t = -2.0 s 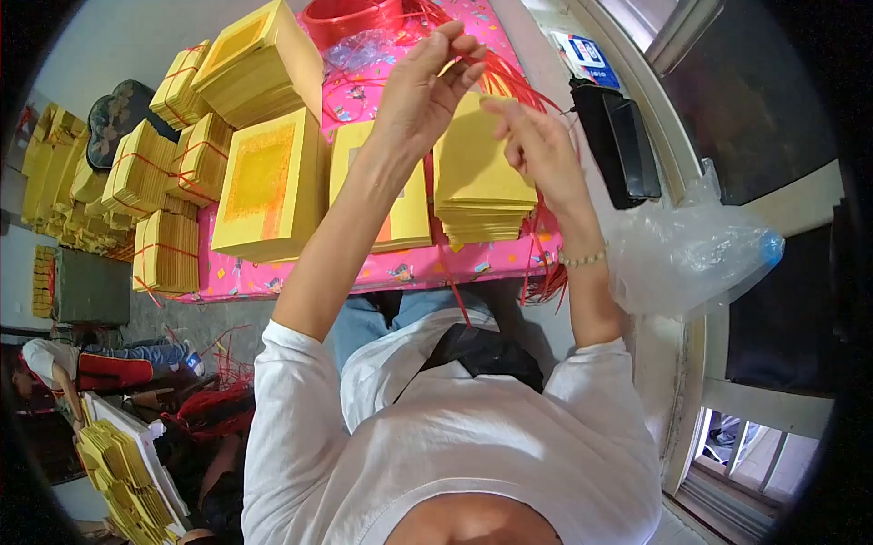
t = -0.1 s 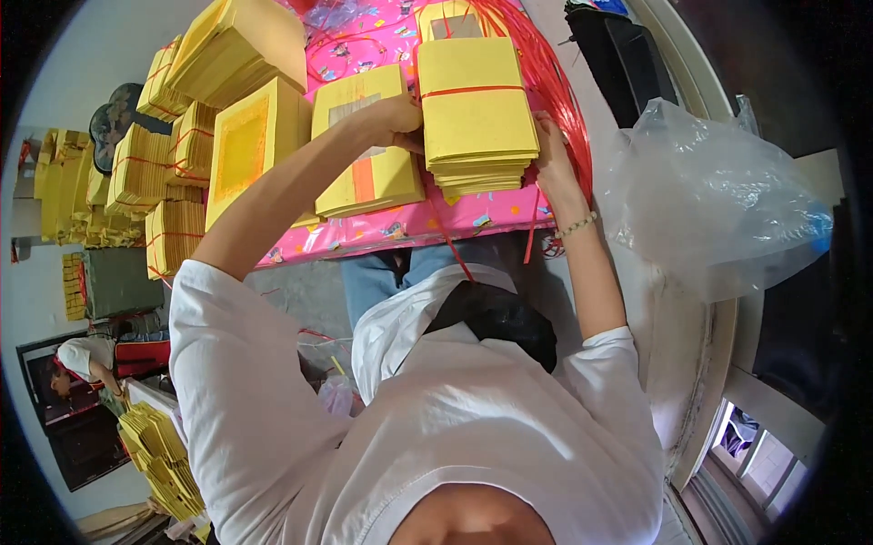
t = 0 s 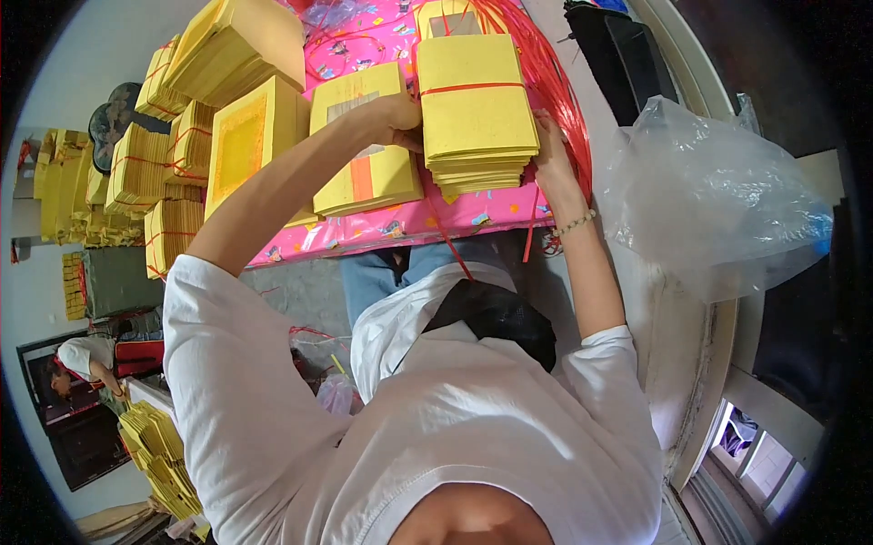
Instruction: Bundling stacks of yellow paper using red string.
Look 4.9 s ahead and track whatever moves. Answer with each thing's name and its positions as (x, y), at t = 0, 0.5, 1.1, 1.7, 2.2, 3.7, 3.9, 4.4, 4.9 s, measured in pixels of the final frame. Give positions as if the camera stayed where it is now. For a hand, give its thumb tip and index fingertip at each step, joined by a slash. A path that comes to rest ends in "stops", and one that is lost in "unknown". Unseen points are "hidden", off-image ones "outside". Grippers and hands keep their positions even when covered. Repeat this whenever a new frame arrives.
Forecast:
stack of folded yellow paper: (475, 109) (475, 109) (480, 110) (486, 109) (483, 109) (444, 70) (426, 67) (353, 81) (295, 103)
red string: (472, 86) (485, 88) (478, 93) (482, 90) (479, 89) (452, 66) (434, 64) (369, 85) (380, 22)
left hand: (445, 116)/(446, 125) (455, 117)/(456, 123) (441, 127)/(457, 128) (446, 126)/(462, 127) (451, 119)/(470, 124) (405, 57)/(433, 65) (387, 54)/(417, 59) (329, 72)/(355, 66) (290, 97)/(301, 81)
right hand: (525, 109)/(513, 115) (531, 105)/(525, 112) (532, 109)/(521, 114) (537, 108)/(529, 109) (543, 104)/(528, 102) (541, 50)/(523, 66) (531, 41)/(512, 55) (458, 17)/(441, 36) (359, 23)/(355, 45)

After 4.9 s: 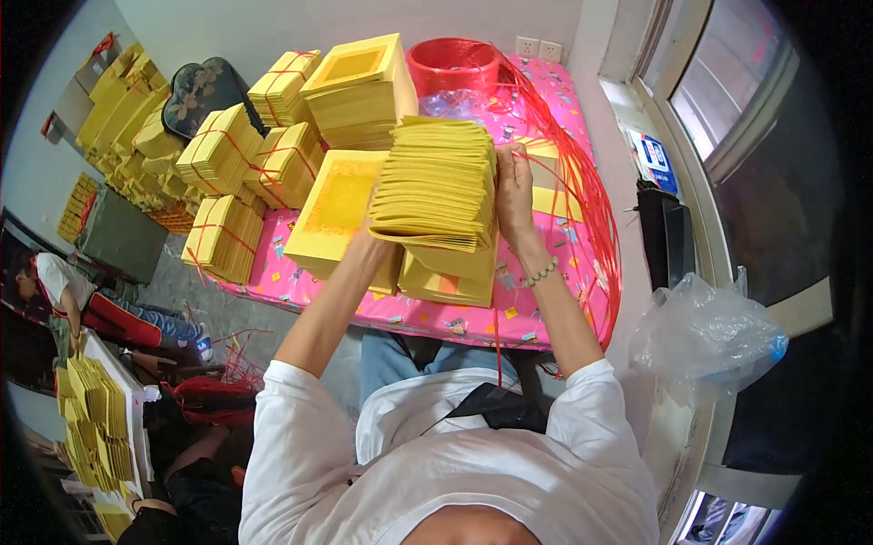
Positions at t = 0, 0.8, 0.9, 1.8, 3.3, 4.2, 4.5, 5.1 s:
stack of folded yellow paper: (436, 188) (458, 200) (462, 191) (450, 194) (456, 189) (451, 201) stops
red string: (516, 153) (407, 153) (406, 126) (391, 139) (384, 131) (426, 109) (457, 120) (466, 142)
left hand: (414, 175)/(425, 165) (409, 164)/(422, 158) (409, 146)/(421, 139) (394, 162)/(409, 156) (381, 137)/(396, 127) (460, 130)/(468, 139) (456, 109)/(474, 132) (447, 137)/(454, 141)
right hand: (506, 148)/(494, 163) (513, 163)/(497, 159) (519, 148)/(501, 144) (488, 153)/(471, 157) (500, 135)/(479, 130) (444, 121)/(443, 105) (479, 121)/(483, 127) (498, 122)/(496, 132)

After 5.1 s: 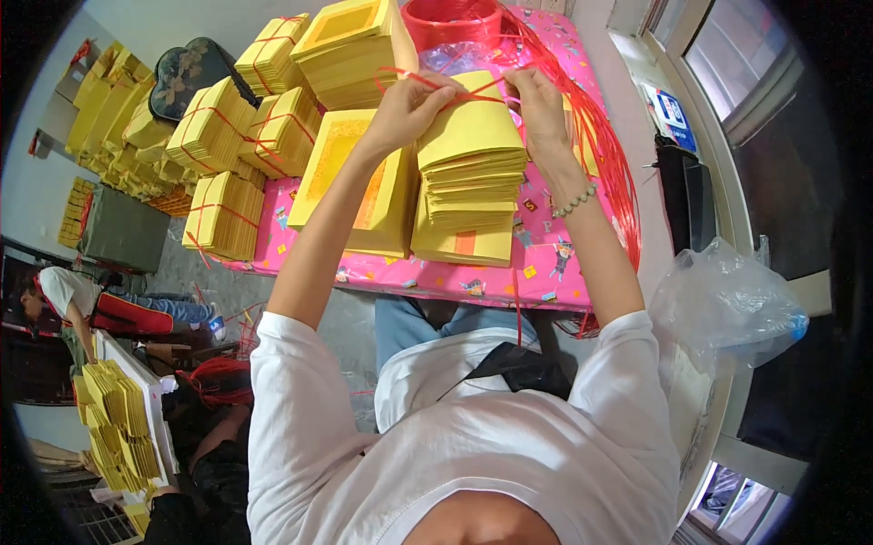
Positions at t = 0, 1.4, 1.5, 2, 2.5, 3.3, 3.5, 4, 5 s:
red string: (472, 94) (459, 117) (456, 119) (453, 119) (446, 119) (430, 119) (472, 143) (490, 147) (469, 150)
left hand: (452, 89)/(459, 93) (417, 108)/(431, 111) (417, 108)/(430, 111) (423, 104)/(433, 108) (429, 68)/(430, 71) (414, 56)/(424, 63) (382, 74)/(404, 76) (382, 124)/(403, 120) (451, 105)/(448, 117)
right hand: (506, 72)/(503, 82) (526, 122)/(517, 116) (524, 135)/(517, 130) (506, 211)/(498, 204) (474, 229)/(468, 230) (509, 212)/(505, 208) (552, 178)/(552, 171) (567, 152)/(564, 142) (544, 123)/(544, 113)

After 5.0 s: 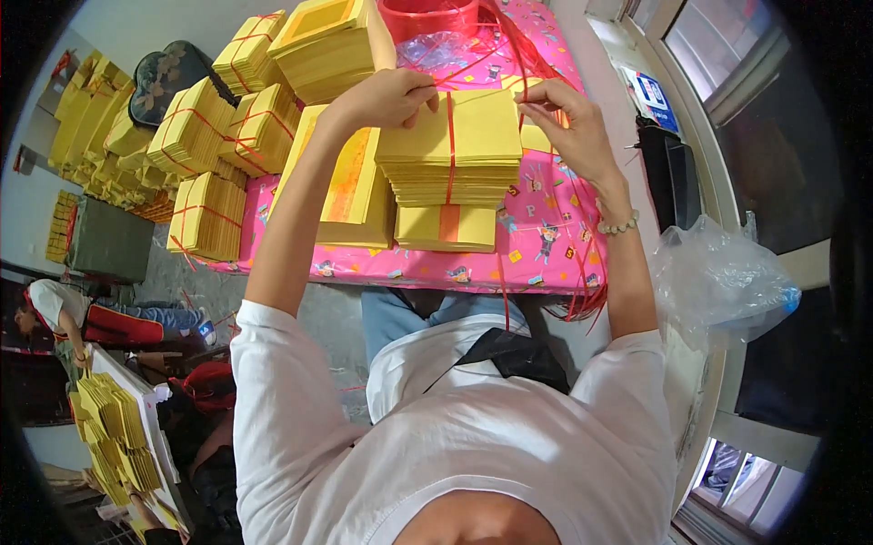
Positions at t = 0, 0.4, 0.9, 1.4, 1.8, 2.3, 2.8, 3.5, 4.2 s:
red string: (452, 136) (455, 138) (452, 156) (453, 154) (450, 159) (450, 177) (451, 163) (455, 154) (450, 147)
left hand: (432, 91)/(430, 104) (436, 90)/(436, 109) (502, 104)/(499, 103) (514, 101)/(513, 116) (515, 118)/(519, 115) (503, 118)/(512, 108) (495, 117)/(498, 111) (508, 108)/(512, 113) (509, 109)/(502, 113)
right hand: (526, 107)/(526, 97) (520, 98)/(519, 88) (511, 94)/(511, 83) (526, 101)/(522, 99) (524, 124)/(520, 125) (517, 113)/(502, 112) (534, 123)/(539, 118) (528, 141)/(527, 138) (539, 117)/(541, 113)

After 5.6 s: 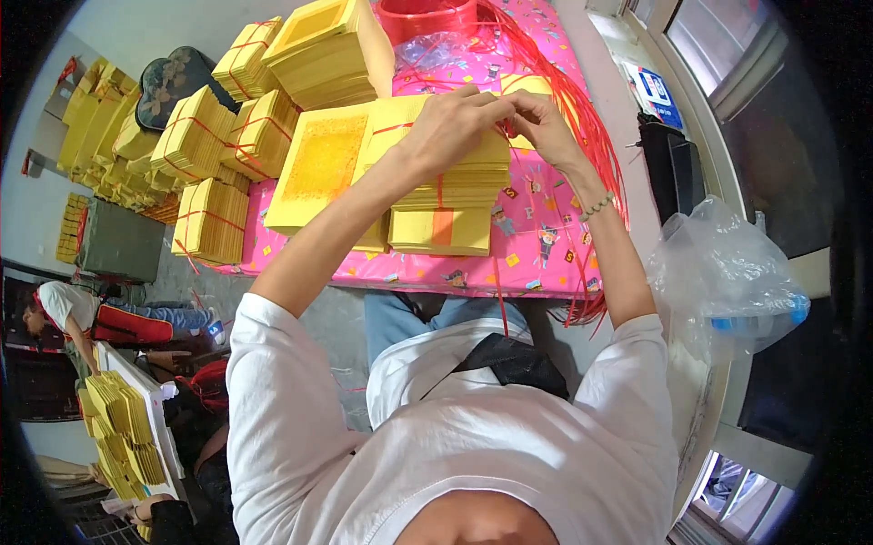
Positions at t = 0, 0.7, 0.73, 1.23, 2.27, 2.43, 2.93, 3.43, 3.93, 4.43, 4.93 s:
stack of folded yellow paper: (441, 154) (441, 154) (441, 154) (438, 148) (580, 191) (581, 196) (572, 206) stops
red string: (441, 187) (435, 159) (437, 159) (440, 140) (605, 176) (590, 188) (570, 187) stops
left hand: (493, 123)/(511, 112) (459, 124)/(458, 113) (452, 121)/(451, 108) (407, 167)/(371, 140) (525, 162)/(537, 171) (548, 159)/(564, 179) (540, 140)/(534, 134) (566, 177)/(550, 159) (561, 174)/(546, 164) stops
right hand: (500, 118)/(490, 111) (509, 119)/(510, 112) (512, 121)/(511, 112) (507, 171)/(505, 136) (615, 208)/(632, 183) (605, 227)/(624, 201) (618, 206)/(627, 187) (585, 182)/(580, 157) (584, 185)/(575, 161) (580, 185)/(571, 162) (585, 190)/(585, 164)

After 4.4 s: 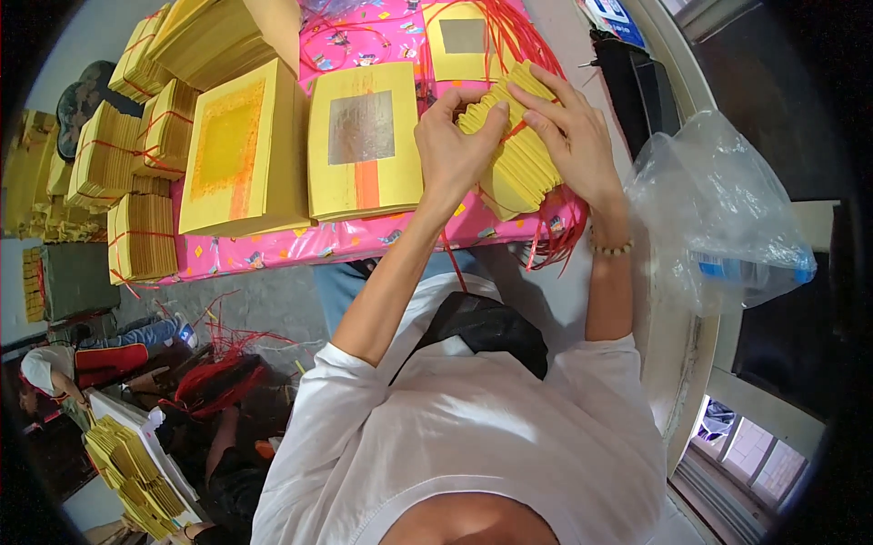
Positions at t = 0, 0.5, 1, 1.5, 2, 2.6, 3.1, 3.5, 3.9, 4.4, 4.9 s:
stack of folded yellow paper: (516, 142) (519, 141) (514, 142) (517, 142) (521, 142) (495, 138) (468, 121) (396, 128) (310, 188) (242, 237) (342, 109)
red string: (516, 129) (517, 125) (510, 133) (511, 129) (512, 126) (483, 146) (454, 107) (388, 109) (324, 175) (290, 237) (333, 82)
left hand: (500, 107)/(480, 101) (501, 107)/(479, 98) (495, 110)/(476, 109) (500, 99)/(471, 101) (485, 95)/(468, 85) (390, 67)/(418, 72) (355, 63)/(412, 69) (301, 90)/(355, 83) (178, 177)/(269, 123) (224, 293)/(196, 192) (376, 195)/(244, 116)
right hand: (527, 115)/(513, 89) (534, 120)/(531, 89) (528, 125)/(521, 100) (544, 125)/(545, 91) (563, 131)/(577, 97) (551, 88)/(545, 76) (518, 63)/(519, 41) (480, 221)/(477, 73) (420, 268)/(408, 116) (370, 275)/(335, 142) (430, 124)/(433, 85)

